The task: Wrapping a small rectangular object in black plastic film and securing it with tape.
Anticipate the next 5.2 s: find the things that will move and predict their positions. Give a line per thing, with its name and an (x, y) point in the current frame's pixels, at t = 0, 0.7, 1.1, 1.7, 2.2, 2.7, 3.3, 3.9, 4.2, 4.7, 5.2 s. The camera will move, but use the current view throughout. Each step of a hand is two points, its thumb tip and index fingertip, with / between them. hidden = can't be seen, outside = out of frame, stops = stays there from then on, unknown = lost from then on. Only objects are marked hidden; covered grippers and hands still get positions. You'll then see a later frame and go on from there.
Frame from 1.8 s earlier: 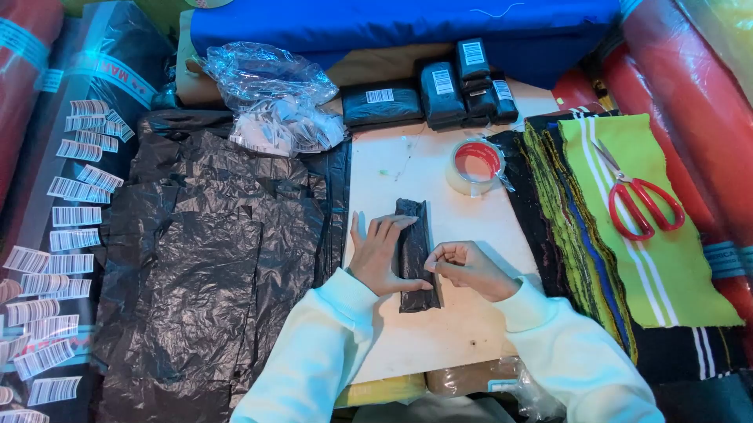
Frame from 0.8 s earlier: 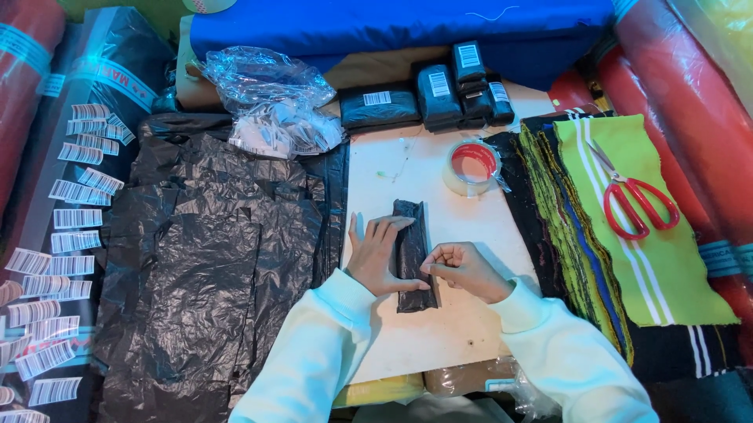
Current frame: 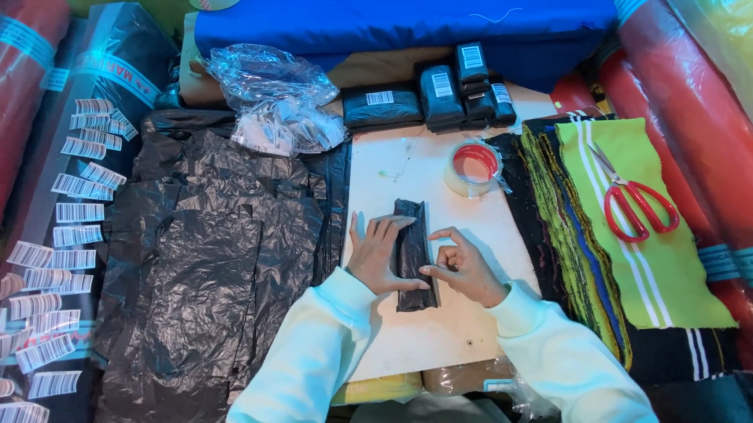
red-handled scissors: (628, 197) (628, 197) (628, 197) (628, 197) (628, 187) (581, 207) (549, 212) (535, 198) (529, 197) (529, 196) (530, 209)
right hand: (424, 267)/(428, 244) (423, 265)/(422, 269) (429, 278)/(428, 282) (604, 206)/(606, 197) (619, 201)/(639, 173) (578, 216)/(570, 197) (535, 233)/(544, 219) (518, 213)/(540, 208) (513, 211)/(533, 207) (527, 208)/(539, 205) (519, 219)/(533, 217)

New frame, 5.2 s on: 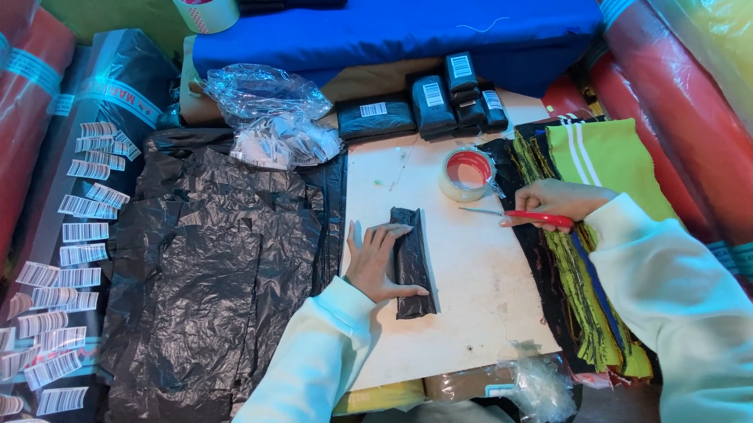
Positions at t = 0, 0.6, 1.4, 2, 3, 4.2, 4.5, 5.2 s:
red-handled scissors: (519, 215) (458, 248) (593, 211) stops
right hand: (511, 225)/(525, 222) (461, 262)/(458, 237) (547, 211)/(553, 192) (407, 233)/(407, 239) (413, 230)/(413, 235) (411, 233)/(409, 238) (412, 220)/(410, 226) (428, 218)/(426, 216)

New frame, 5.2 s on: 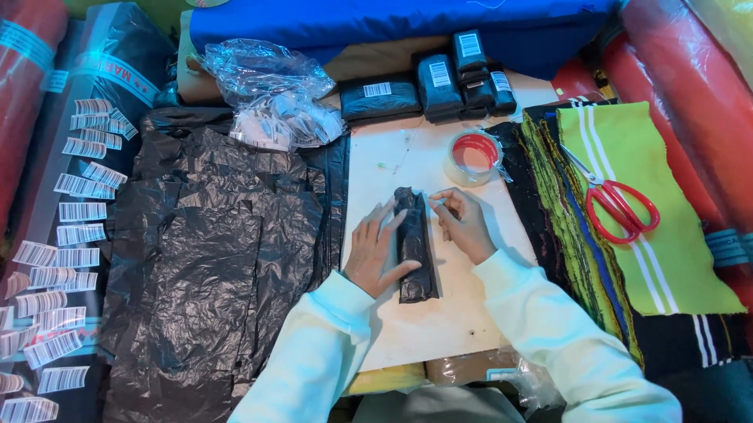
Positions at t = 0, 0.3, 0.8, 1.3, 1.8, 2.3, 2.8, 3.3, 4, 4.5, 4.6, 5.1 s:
small package wrapped in black plastic: (413, 244) (415, 245) (426, 212) (431, 220) (426, 231) (428, 235) (423, 246) (421, 237) (399, 242) stops
left hand: (423, 262)/(405, 212) (426, 270)/(395, 233) (421, 250)/(418, 239) (421, 249)/(416, 236) (430, 249)/(418, 238) (419, 231)/(421, 227) (412, 221)/(416, 215) (451, 260)/(409, 196) (430, 257)/(421, 227) stops
right hand: (433, 202)/(430, 201) (423, 225)/(435, 199) (431, 211)/(432, 190) (436, 203)/(429, 199) (439, 205)/(424, 222) (439, 231)/(440, 226) (438, 232)/(442, 238) (437, 229)/(442, 241) (445, 219)/(433, 210) (441, 226)/(433, 223) (440, 226)/(434, 225) (432, 231)/(436, 213)

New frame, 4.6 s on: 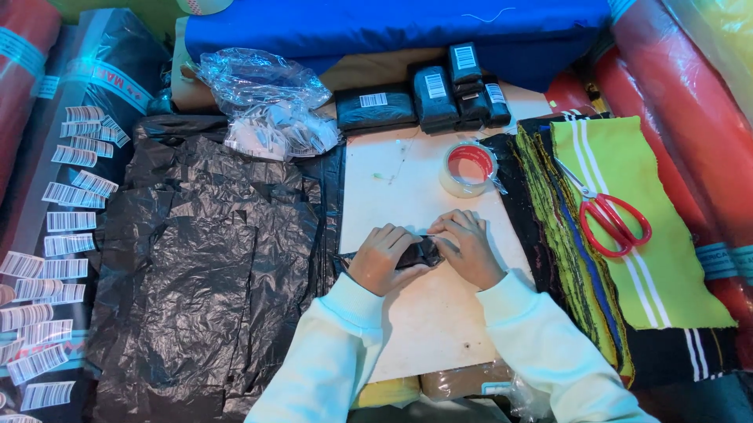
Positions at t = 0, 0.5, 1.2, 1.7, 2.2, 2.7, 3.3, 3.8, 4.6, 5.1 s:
small package wrapped in black plastic: (392, 254) (392, 256) (392, 256) (391, 255) (389, 257) (387, 257) (382, 259) (380, 263) (379, 263) (381, 248)
left hand: (428, 265)/(419, 241) (427, 264)/(419, 242) (427, 267)/(419, 245) (429, 270)/(417, 249) (419, 263)/(415, 251) (418, 260)/(416, 253) (427, 268)/(421, 260) (421, 255)/(421, 246) (422, 255)/(418, 244) (419, 271)/(423, 263)
right hand: (436, 237)/(431, 235) (429, 241)/(432, 223) (434, 234)/(434, 229) (433, 242)/(433, 236) (432, 270)/(428, 262) (430, 261)/(432, 262) (431, 252)/(434, 253) (427, 248)/(431, 241) (433, 247)/(433, 253) (434, 249)/(429, 248)

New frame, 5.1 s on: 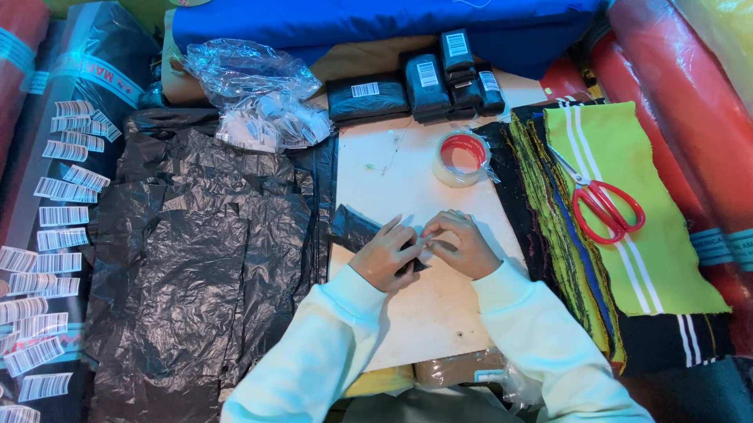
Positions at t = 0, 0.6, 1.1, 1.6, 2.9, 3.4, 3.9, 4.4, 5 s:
small package wrapped in black plastic: (375, 237) (381, 215) stops
left hand: (414, 261)/(418, 252) (394, 252)/(386, 247) (387, 255)/(385, 250) (385, 253)/(386, 253) (392, 252)/(398, 229) (379, 252)/(382, 249) (387, 243)/(382, 249) (392, 245)/(391, 228) (392, 245)/(389, 244)
right hand: (428, 239)/(423, 237) (409, 245)/(408, 238) (404, 245)/(404, 240) (409, 246)/(403, 240) (401, 242)/(409, 243) (397, 258)/(404, 252) (398, 251)/(402, 255) (403, 242)/(396, 238) (399, 245)/(397, 239)

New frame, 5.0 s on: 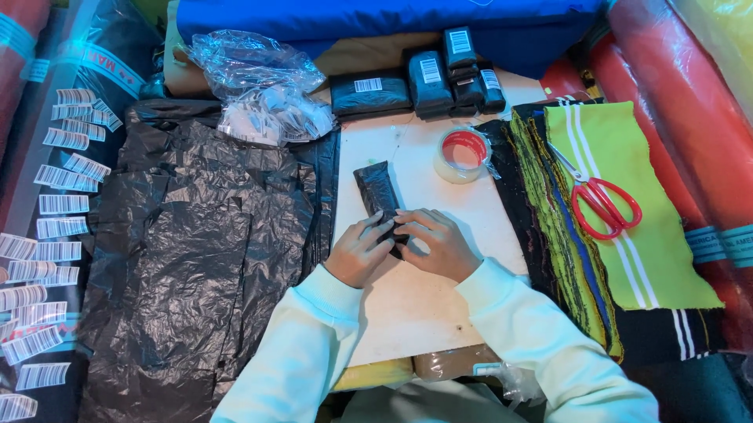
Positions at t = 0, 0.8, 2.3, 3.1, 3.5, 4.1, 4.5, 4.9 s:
small package wrapped in black plastic: (380, 208) (380, 207) (379, 205) (379, 205) (380, 204) (381, 204) (381, 206) (407, 259)
left hand: (392, 242)/(390, 241) (399, 240)/(391, 246) (399, 245)/(392, 250) (401, 243)/(391, 243) (396, 241)/(390, 245) (393, 243)/(387, 248) (394, 240)/(391, 235) (408, 272)/(399, 255)
right hand: (400, 242)/(398, 236) (406, 238)/(399, 235) (402, 247)/(405, 248) (403, 244)/(407, 246) (401, 245)/(405, 244) (398, 243)/(406, 245) (402, 240)/(408, 244) (411, 255)/(415, 257)

